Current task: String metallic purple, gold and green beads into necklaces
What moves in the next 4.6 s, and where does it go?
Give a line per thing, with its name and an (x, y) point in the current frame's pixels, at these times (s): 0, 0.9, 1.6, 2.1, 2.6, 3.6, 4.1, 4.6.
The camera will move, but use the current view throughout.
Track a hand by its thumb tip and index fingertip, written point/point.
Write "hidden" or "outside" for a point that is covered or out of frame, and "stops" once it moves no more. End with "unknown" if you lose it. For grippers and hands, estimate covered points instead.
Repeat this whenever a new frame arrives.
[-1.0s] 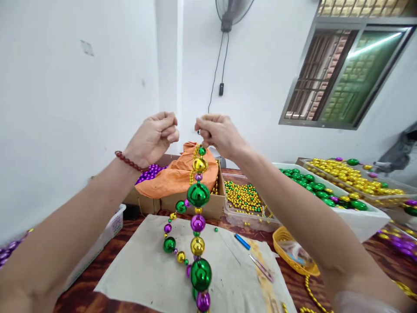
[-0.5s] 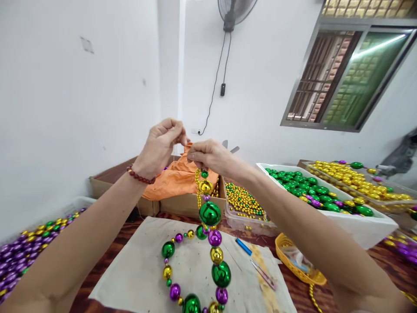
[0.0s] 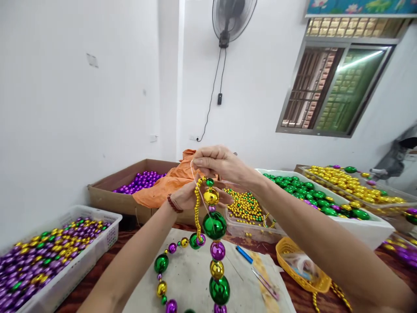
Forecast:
purple, gold and green bead necklace: (202, 248) (209, 226) (241, 212) (215, 224) (213, 276) (212, 277) (211, 287) (210, 285)
left hand: (205, 179)/(216, 191) (250, 140)/(243, 138) (242, 122)/(236, 122) (244, 161)/(233, 154) (224, 206)/(221, 206) (211, 232)/(205, 234) (213, 258)/(208, 263) (205, 265)/(201, 268)
right hand: (191, 162)/(198, 172) (219, 119)/(223, 126) (223, 107)/(232, 110) (219, 140)/(225, 144) (212, 194)/(217, 200) (219, 258)/(213, 261) (211, 269)/(203, 267) (199, 291)/(200, 286)

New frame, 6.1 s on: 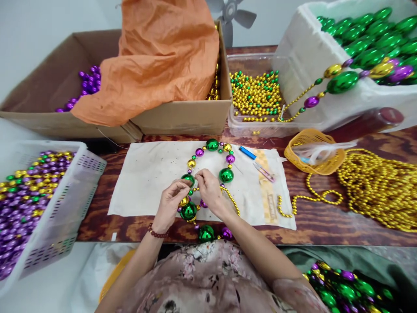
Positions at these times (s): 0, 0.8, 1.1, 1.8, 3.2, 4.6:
left hand: (191, 189)/(189, 192) (196, 184)/(191, 181) (192, 180)/(186, 182) (189, 181)/(183, 183) (188, 178)/(180, 180) (185, 182)/(177, 182)
right hand: (197, 176)/(195, 180) (185, 172)/(185, 176) (189, 179)/(189, 183) (192, 178)/(187, 182) (215, 175)/(218, 177) (188, 184)/(188, 188)

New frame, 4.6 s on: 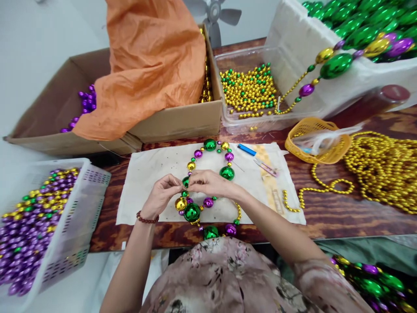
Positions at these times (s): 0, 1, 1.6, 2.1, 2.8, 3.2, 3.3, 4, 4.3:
small metal thread snips: (265, 167) (265, 167) (265, 167) (265, 167) (268, 165) (212, 173) (198, 175) (192, 175) (190, 175)
left hand: (184, 187)/(177, 187) (177, 181)/(173, 183) (180, 177)/(175, 180) (184, 171)/(177, 172) (185, 167)/(178, 170) stops
right hand: (187, 188)/(188, 192) (205, 184)/(205, 184) (193, 179)/(194, 180) (209, 159)/(207, 160) (272, 168)/(272, 169) (218, 175)/(212, 173) (202, 177)/(199, 178) (199, 179)/(192, 179) (198, 180)/(189, 179)

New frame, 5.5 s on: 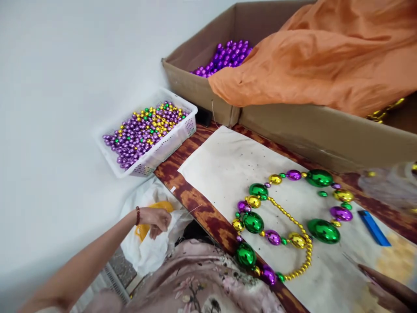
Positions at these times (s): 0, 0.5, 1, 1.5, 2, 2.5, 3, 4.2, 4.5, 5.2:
purple, gold and green bead necklace: (287, 224) (287, 224) (287, 224) (289, 224) (289, 220) (259, 183) (248, 175) stops
small metal thread snips: hidden (389, 277) (387, 281) (386, 284) stops
blue lighter: (373, 228) (373, 228) (377, 225) (384, 219) (281, 187) (268, 140) (259, 133) hidden hidden hidden

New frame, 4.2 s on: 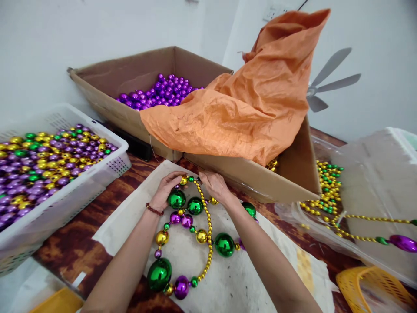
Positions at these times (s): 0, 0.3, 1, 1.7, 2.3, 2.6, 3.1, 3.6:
purple, gold and green bead necklace: (194, 235) (194, 235) (193, 234) (192, 235) (192, 233) (187, 227) (201, 236) (196, 244)
blue lighter: hidden hidden hidden hidden (212, 182) (285, 237) (297, 249) (308, 261)
left hand: (184, 177)/(186, 175) (184, 177)/(186, 174) (183, 177)/(186, 174) (183, 177)/(186, 174) (184, 177)/(186, 173) (188, 182)/(188, 175) (170, 207)/(174, 196) (172, 246)/(179, 237)
right hand: (199, 172)/(202, 183) (200, 173)/(202, 183) (197, 172)/(203, 183) (198, 173)/(201, 183) (208, 184)/(207, 184) (285, 240)/(279, 234) (286, 249)/(284, 240) (188, 236)/(188, 239)

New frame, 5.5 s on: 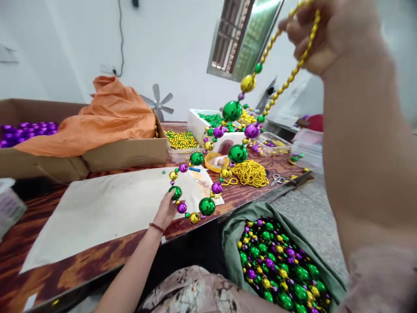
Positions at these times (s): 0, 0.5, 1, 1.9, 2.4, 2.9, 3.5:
purple, gold and green bead necklace: (225, 143) (273, 208) (304, 241) (287, 269) (273, 270) (277, 266) hidden
left hand: (176, 190)/(175, 192) (203, 194)/(196, 190) (256, 209)/(247, 205) (277, 248)/(275, 237) (242, 227)/(236, 221) (240, 230)/(234, 216) (235, 242)/(236, 240)

